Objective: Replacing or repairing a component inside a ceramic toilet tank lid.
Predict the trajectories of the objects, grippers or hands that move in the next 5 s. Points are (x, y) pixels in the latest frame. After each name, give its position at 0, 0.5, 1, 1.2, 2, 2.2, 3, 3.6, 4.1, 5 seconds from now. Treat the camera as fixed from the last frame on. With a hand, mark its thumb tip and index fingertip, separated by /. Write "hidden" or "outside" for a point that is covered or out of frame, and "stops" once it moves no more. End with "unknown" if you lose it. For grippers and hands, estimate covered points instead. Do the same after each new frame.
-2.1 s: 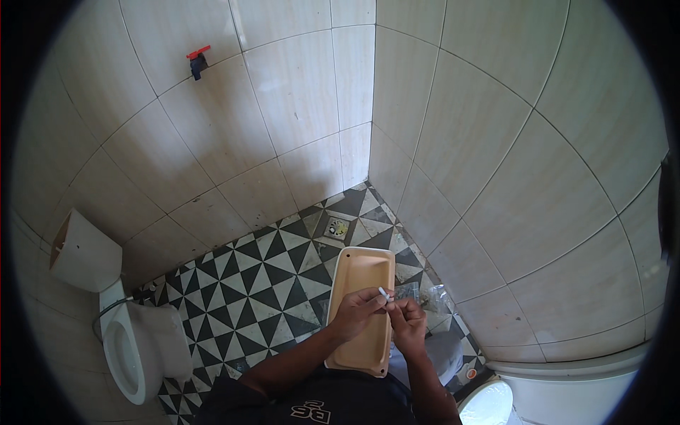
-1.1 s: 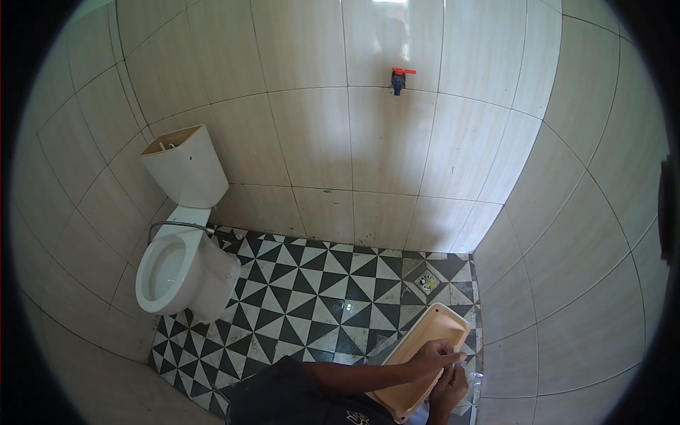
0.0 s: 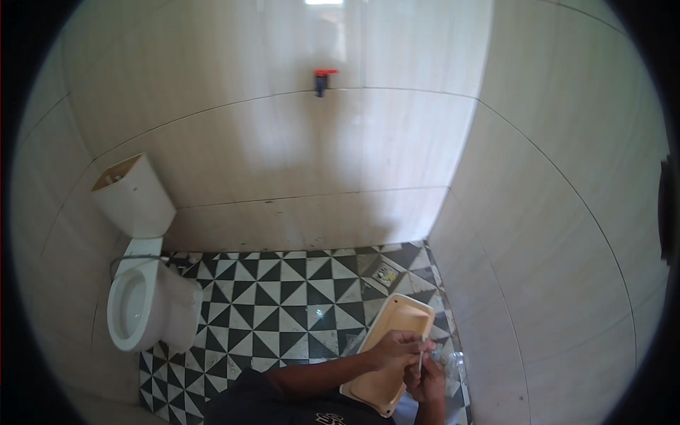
white plastic push rod with nut: (421, 359) (427, 350) (427, 347) (427, 344) (428, 347) (424, 353) (436, 358) (436, 358) (435, 352) (434, 358)
left hand: (423, 343)/(430, 344) (422, 343)/(429, 339) (422, 340)/(423, 340) (422, 341)/(426, 339) (431, 345)/(441, 338) (420, 343)/(427, 339) (431, 338)/(435, 343) (436, 339)/(438, 346) (435, 342)/(442, 343) (431, 339)/(432, 340)
right hand: (431, 352)/(415, 359) (427, 350)/(427, 353) (428, 349)/(433, 352) (434, 349)/(429, 354) (423, 356)/(423, 356) (424, 355)/(429, 353) (429, 356)/(435, 355) (428, 358)/(434, 358) (431, 358)/(432, 361) (437, 354)/(440, 356)

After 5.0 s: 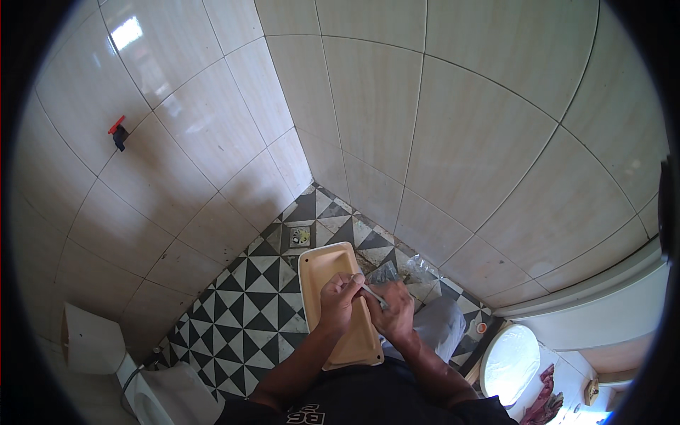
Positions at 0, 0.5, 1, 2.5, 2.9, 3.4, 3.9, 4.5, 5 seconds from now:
left hand: (356, 277)/(360, 277) (357, 278)/(364, 274) (358, 271)/(360, 272) (352, 266)/(361, 259) (341, 267)/(355, 255) (345, 268)/(353, 264) (349, 273)/(352, 272) (347, 275)/(350, 276) (349, 275)/(355, 269)

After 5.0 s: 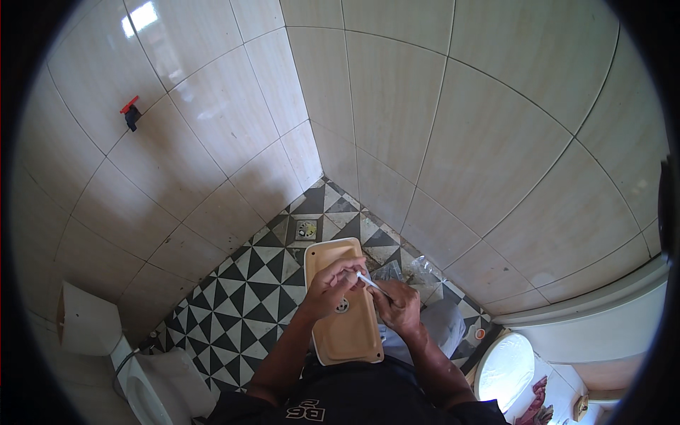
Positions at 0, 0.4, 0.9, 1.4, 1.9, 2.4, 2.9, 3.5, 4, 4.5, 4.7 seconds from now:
left hand: (355, 271)/(361, 266) (349, 268)/(356, 270) (350, 275)/(357, 269) (350, 277)/(358, 267) (349, 281)/(356, 267) (348, 281)/(351, 262) stops

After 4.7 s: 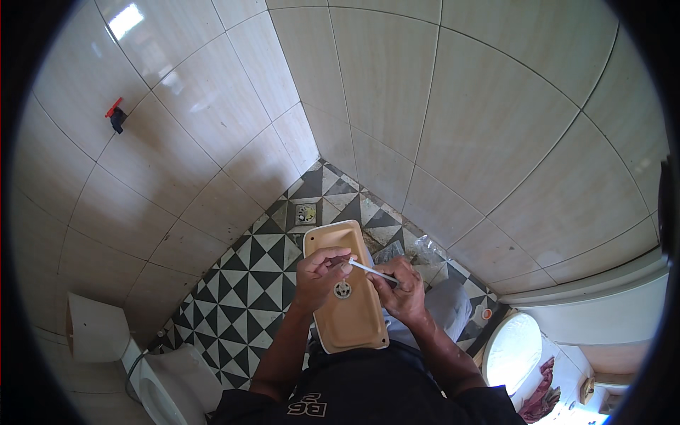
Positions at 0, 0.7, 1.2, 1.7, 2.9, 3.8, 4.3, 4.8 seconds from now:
white plastic push rod with nut: (373, 272) (367, 273) (375, 286) (376, 291) (374, 290) (362, 281) stops
left hand: (347, 268)/(345, 249) (347, 272)/(345, 252) (369, 293)/(367, 271) (369, 295)/(365, 274) (362, 297)/(358, 270) (340, 283)/(333, 251) (343, 280)/(333, 255) (342, 281)/(333, 258)
right hand: (369, 276)/(376, 273) (368, 280)/(372, 277) (371, 294)/(369, 282) (382, 294)/(377, 290) (377, 295)/(377, 297) (371, 288)/(377, 290) (369, 286)/(381, 278) (368, 294)/(370, 288)

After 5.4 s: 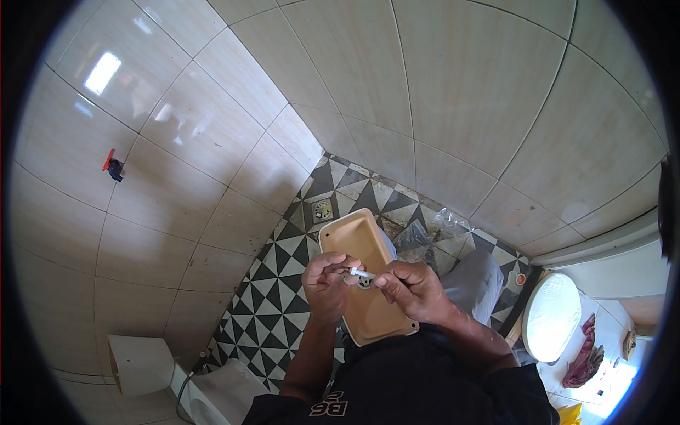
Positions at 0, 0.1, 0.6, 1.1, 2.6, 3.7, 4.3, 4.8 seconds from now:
right hand: (376, 288)/(380, 286) (376, 286)/(379, 283) (373, 289)/(378, 285) (371, 285)/(379, 278) (378, 283)/(385, 274) stops

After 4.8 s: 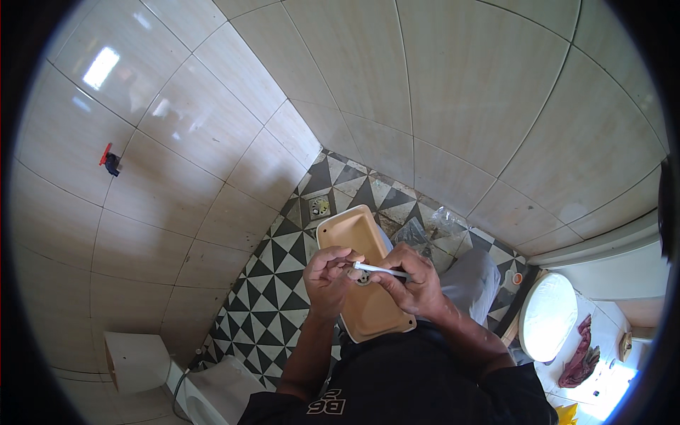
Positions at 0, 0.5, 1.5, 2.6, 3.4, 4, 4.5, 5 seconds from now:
left hand: (354, 272)/(343, 252) (363, 275)/(350, 241) (366, 267)/(369, 252) (362, 264)/(363, 251) (352, 267)/(353, 260) (359, 264)/(357, 253) (369, 284)/(372, 270) (364, 276)/(373, 264)
right hand: (376, 274)/(381, 270) (383, 267)/(381, 276) (389, 265)/(386, 268) (378, 276)/(380, 273) (375, 276)/(381, 269) (384, 273)/(382, 274) (394, 278)/(387, 285) (385, 283)/(388, 278)

